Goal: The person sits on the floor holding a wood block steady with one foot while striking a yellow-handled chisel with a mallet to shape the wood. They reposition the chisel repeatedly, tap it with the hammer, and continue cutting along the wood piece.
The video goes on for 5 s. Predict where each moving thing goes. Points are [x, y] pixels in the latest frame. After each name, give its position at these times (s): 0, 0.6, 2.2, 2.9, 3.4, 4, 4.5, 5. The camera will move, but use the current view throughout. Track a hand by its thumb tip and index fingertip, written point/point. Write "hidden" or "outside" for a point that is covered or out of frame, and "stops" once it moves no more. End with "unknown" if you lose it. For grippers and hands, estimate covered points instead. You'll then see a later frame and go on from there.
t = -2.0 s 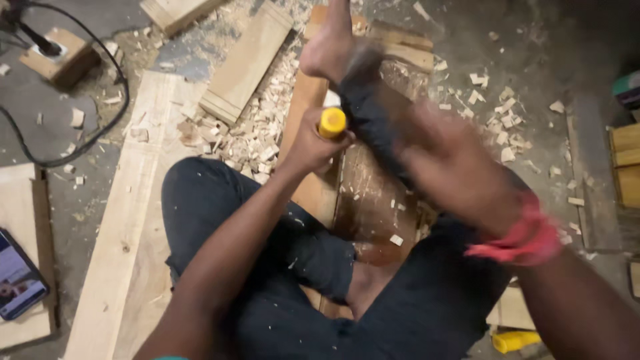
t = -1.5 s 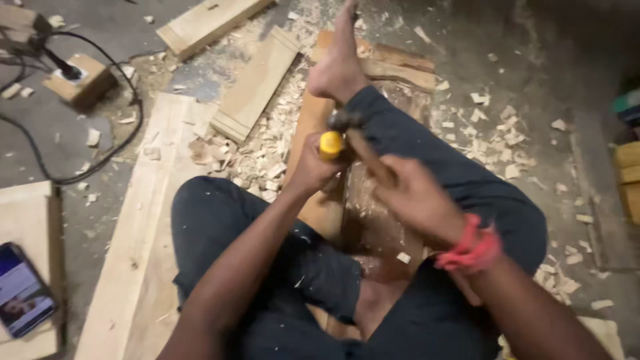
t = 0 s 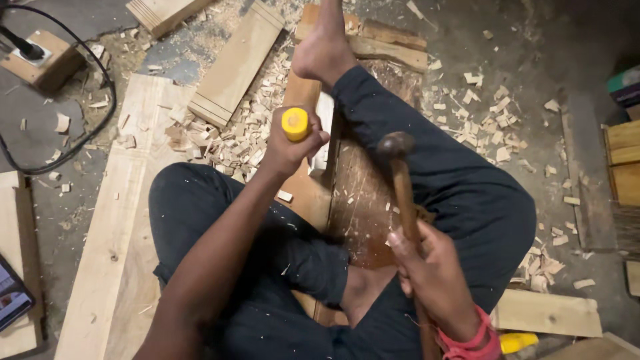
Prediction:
yellow-handled chisel: [295, 125] [306, 126] [323, 136] [327, 133] [320, 144] [315, 144] [314, 151] [318, 126]
wooden-handled hammer: [409, 225] [407, 229] [368, 164] [373, 161] [363, 170] [355, 169] [356, 180] [425, 200]
left hand: [323, 135]/[311, 138] [334, 138]/[320, 138] [351, 145]/[341, 133] [348, 148]/[344, 127] [344, 149]/[337, 138] [336, 149]/[328, 134] [331, 149]/[327, 140] [343, 139]/[332, 138]
right hand: [392, 236]/[390, 242] [390, 244]/[390, 255] [391, 166]/[406, 175] [387, 174]/[397, 189] [365, 176]/[381, 189] [354, 180]/[371, 186] [359, 185]/[372, 193] [424, 206]/[416, 230]

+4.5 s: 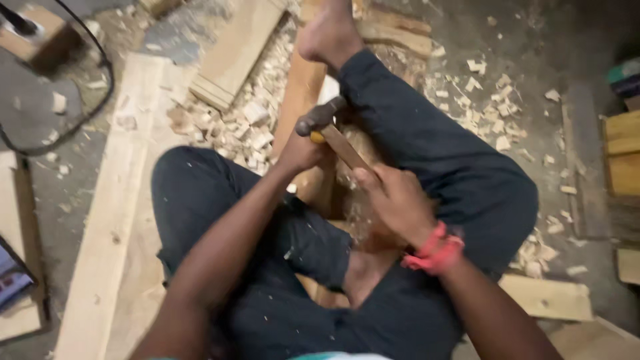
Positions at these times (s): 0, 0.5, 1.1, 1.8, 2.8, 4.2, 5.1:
yellow-handled chisel: [316, 137] [321, 110] [332, 120] [328, 126] [323, 129] [315, 125] [365, 107]
wooden-handled hammer: [358, 166] [427, 185] [387, 153] [382, 154] [377, 152] [393, 185] [446, 241]
left hand: [333, 135]/[329, 126] [346, 124]/[335, 123] [353, 129]/[347, 118] [350, 133]/[343, 128] [347, 135]/[338, 128] [339, 125]/[330, 108] [377, 130]/[377, 122]
right hand: [361, 171]/[374, 179] [427, 191]/[418, 215] [380, 159]/[398, 176] [374, 159]/[399, 173] [374, 155]/[397, 170] [398, 197]/[404, 214] [452, 249]/[434, 269]

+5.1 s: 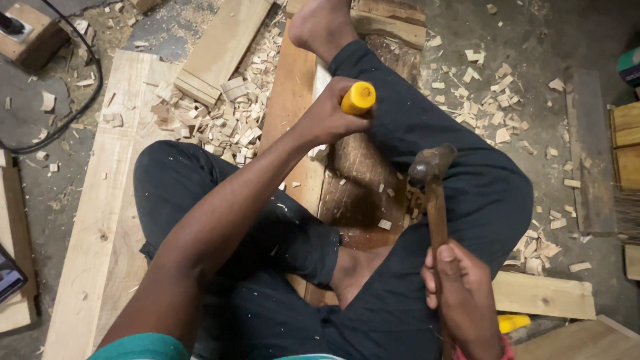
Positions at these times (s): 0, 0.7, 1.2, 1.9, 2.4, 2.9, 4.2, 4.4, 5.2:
yellow-handled chisel: [355, 100] [359, 105] [355, 92] [346, 103] [339, 111] [353, 99] [347, 114] [347, 115] [366, 132]
wooden-handled hammer: [439, 238] [437, 223] [449, 209] [410, 146] [389, 146] [577, 207] [484, 195] [511, 148] [412, 156]
left hand: [368, 124]/[367, 116] [369, 125]/[369, 114] [366, 114]/[366, 103] [361, 121]/[362, 105] [354, 121]/[352, 90] [365, 123]/[363, 117] [359, 137]/[359, 126] [356, 137]/[358, 117] [372, 152]/[374, 137]
right hand: [444, 246]/[427, 266] [442, 233]/[424, 252] [451, 227]/[436, 242] [403, 149]/[420, 165] [390, 144]/[406, 158] outside/[577, 171] [484, 159]/[470, 172] [475, 146]/[463, 160] [430, 174]/[425, 196]

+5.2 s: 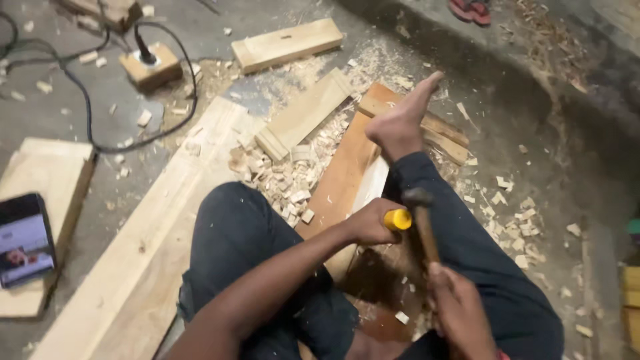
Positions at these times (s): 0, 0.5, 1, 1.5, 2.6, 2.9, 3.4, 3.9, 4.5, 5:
yellow-handled chisel: [396, 220] [398, 222] [391, 179] [384, 194] [395, 203] [391, 207] [385, 205] [379, 203] [365, 208] [338, 178]
wooden-handled hammer: [432, 255] [419, 263] [488, 347] [472, 351] [478, 240] [469, 243] [487, 240] [493, 234] [414, 240] [398, 275]
left hand: [397, 240]/[402, 227] [404, 239]/[413, 222] [414, 209]/[403, 203] [391, 215]/[393, 211] [401, 225]/[402, 214] [397, 229]/[399, 218] [390, 227]/[394, 214] [385, 225]/[388, 214] [377, 226]/[383, 213] [363, 182]/[364, 181]
right hand: [446, 277]/[437, 298] [427, 273]/[426, 290] [454, 345]/[460, 323] [433, 354]/[451, 323] [435, 258]/[466, 206] [431, 259]/[458, 207] [441, 260]/[473, 217] [434, 242]/[470, 195] [390, 249]/[403, 193] [371, 267]/[398, 234]

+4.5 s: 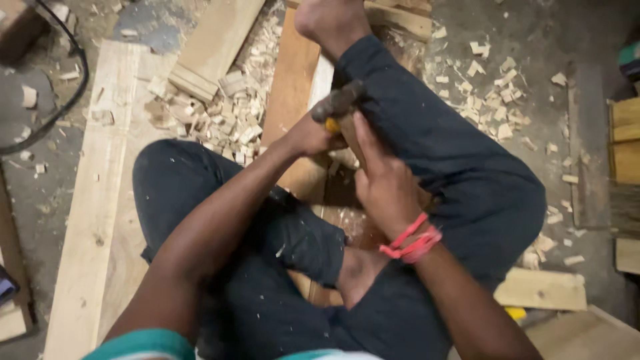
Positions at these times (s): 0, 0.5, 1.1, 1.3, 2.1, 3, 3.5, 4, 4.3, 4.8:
yellow-handled chisel: [331, 125] [291, 100] [265, 83] [285, 84] [298, 110] [279, 89] [279, 92] [245, 73] [270, 93] [296, 100]
wooden-handled hammer: [360, 155] [364, 192] [343, 268] [343, 268] [343, 268] [343, 268] [343, 268] [343, 268] [349, 271] [350, 269]
pale wood block with chiseled end: [322, 82] [322, 82] [337, 88] [340, 70] [323, 86] [322, 87] [322, 85] stops
left hand: [348, 140]/[352, 125] [319, 97]/[320, 95] [282, 87]/[268, 75] [306, 96]/[290, 76] [305, 124]/[309, 95] [292, 102]/[286, 82] [291, 101]/[285, 84] [270, 81]/[270, 71] [303, 100]/[293, 99] [325, 113]/[317, 105]
right hand: [359, 163]/[358, 96] [349, 185]/[368, 144] [314, 115]/[352, 95] [345, 111]/[338, 106] [302, 169]/[312, 135] [306, 149]/[315, 145] [322, 137]/[321, 141] [382, 148]/[375, 150] [339, 232]/[355, 232] [327, 226]/[344, 223]

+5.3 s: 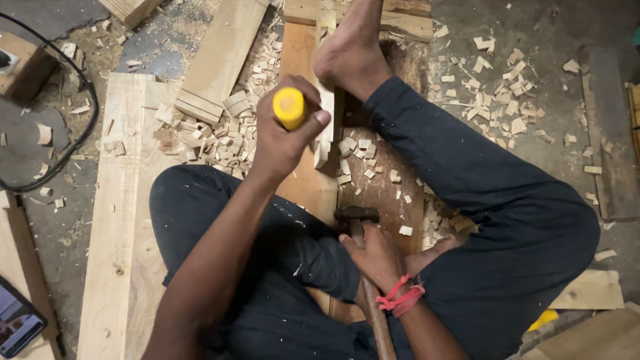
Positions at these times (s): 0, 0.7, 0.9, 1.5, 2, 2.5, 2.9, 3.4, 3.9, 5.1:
yellow-handled chisel: [290, 109] [296, 126] [298, 126] [299, 114] [290, 125] [298, 113] [303, 113] [312, 115] [323, 120] [300, 112]
wooden-handled hammer: [368, 283] [370, 285] [370, 286] [370, 287] [370, 284] [370, 284] [378, 288] [449, 134] [362, 100] hidden
left hand: [331, 114]/[316, 102] [329, 129]/[317, 132] [331, 131]/[320, 133] [330, 121]/[321, 123] [323, 127]/[314, 131] [330, 120]/[321, 122] [335, 121]/[323, 121] [341, 125]/[328, 126] [347, 130]/[335, 115] [329, 119]/[319, 121]
right hand: [341, 236]/[357, 236] [341, 237]/[356, 230] [341, 235]/[357, 229] [341, 236]/[359, 235] [341, 236]/[355, 229] [341, 236]/[357, 233] [350, 236]/[361, 226] [418, 146]/[429, 94] [356, 132]/[343, 77] [400, 159]/[398, 114]

